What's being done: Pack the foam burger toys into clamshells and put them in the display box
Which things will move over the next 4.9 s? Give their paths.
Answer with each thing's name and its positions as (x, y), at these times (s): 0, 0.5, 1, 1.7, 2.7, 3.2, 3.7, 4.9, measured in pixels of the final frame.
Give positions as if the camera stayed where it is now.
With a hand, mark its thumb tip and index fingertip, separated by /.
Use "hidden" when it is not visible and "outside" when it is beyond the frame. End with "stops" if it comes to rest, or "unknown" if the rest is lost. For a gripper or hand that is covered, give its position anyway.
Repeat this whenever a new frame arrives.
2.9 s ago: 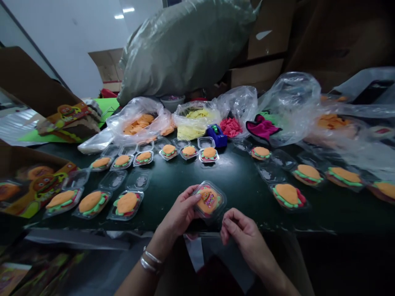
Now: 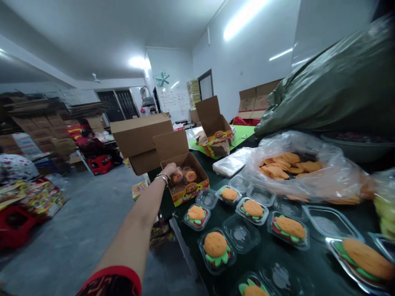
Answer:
foam burger in clear clamshell: (254, 290) (254, 290) (254, 290) outside hidden hidden hidden hidden
left hand: (182, 173)/(179, 170) (186, 167)/(184, 164) (212, 225)/(213, 227) outside unknown

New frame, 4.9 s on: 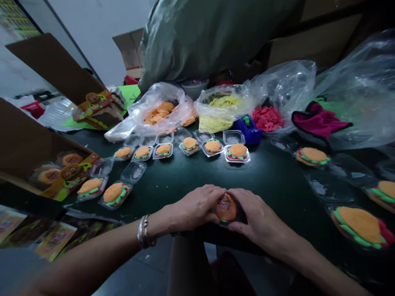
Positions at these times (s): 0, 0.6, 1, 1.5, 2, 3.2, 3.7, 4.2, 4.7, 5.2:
foam burger in clear clamshell: (225, 209) (225, 210) (226, 215) (245, 269) outside outside outside outside outside outside
left hand: (222, 224)/(230, 197) (221, 225)/(226, 191) (227, 193)/(223, 195) (232, 241)/(229, 247) outside outside (216, 293)/outside outside outside (227, 290)/(220, 286)
right hand: (231, 226)/(224, 198) (232, 226)/(227, 198) (234, 224)/(231, 202) (270, 265)/(264, 250) outside outside outside outside outside outside

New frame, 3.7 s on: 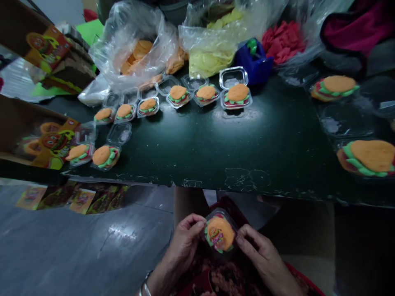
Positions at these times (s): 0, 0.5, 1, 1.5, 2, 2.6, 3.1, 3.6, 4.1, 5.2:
foam burger in clear clamshell: (220, 233) (234, 252) (233, 285) (230, 232) (238, 239) (235, 282) (223, 282) (222, 283) (224, 243) hidden
left hand: (207, 224)/(204, 226) (217, 246)/(216, 245) (222, 266)/(217, 265) (213, 222)/(209, 219) (220, 230)/(217, 231) (247, 267)/(244, 254) (230, 264)/(233, 261) (228, 260)/(229, 263) (215, 239)/(213, 208) unknown
right hand: (237, 234)/(241, 248) (251, 241)/(257, 257) (243, 265)/(254, 280) (254, 234)/(252, 246) (261, 236)/(261, 253) (240, 256)/(251, 268) (233, 258)/(236, 271) (229, 258)/(238, 276) (248, 237)/(248, 255) (250, 39)/(251, 44)

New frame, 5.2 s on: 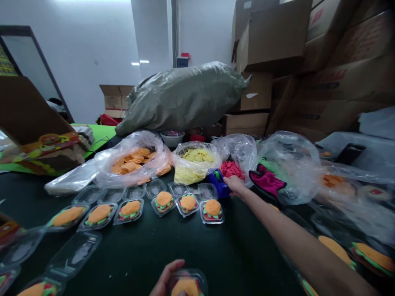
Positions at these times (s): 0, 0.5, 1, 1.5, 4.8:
foam burger in clear clamshell: (37, 290) (37, 290) (37, 290) (37, 290) outside
right hand: (221, 174)/(222, 175) (224, 180)/(225, 180) (223, 187)/(224, 187) outside outside

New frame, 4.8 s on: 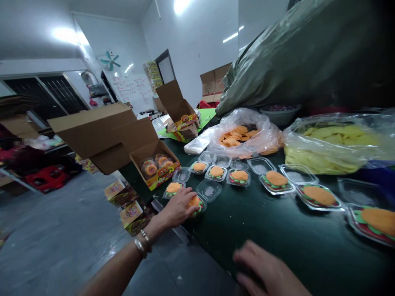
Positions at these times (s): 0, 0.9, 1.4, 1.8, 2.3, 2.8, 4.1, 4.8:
foam burger in clear clamshell: (195, 204) outside outside outside outside outside outside outside
left hand: (195, 203)/(196, 193) outside outside (359, 253)/(364, 251) outside outside outside outside
right hand: (231, 262)/(224, 248) outside outside outside outside outside outside outside

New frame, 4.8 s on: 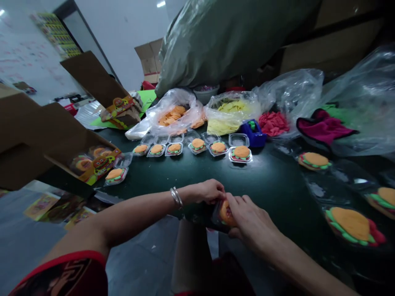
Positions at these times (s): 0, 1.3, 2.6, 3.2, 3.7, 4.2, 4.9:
foam burger in clear clamshell: (227, 212) (251, 295) outside (223, 294) outside outside outside
left hand: (228, 198)/(225, 200) (234, 267)/(233, 269) (218, 281)/(219, 280) (214, 270)/(212, 272) (224, 286)/(222, 289) outside outside
right hand: (236, 230)/(225, 203) (266, 279)/(265, 284) outside (239, 294)/outside (264, 294)/outside outside outside

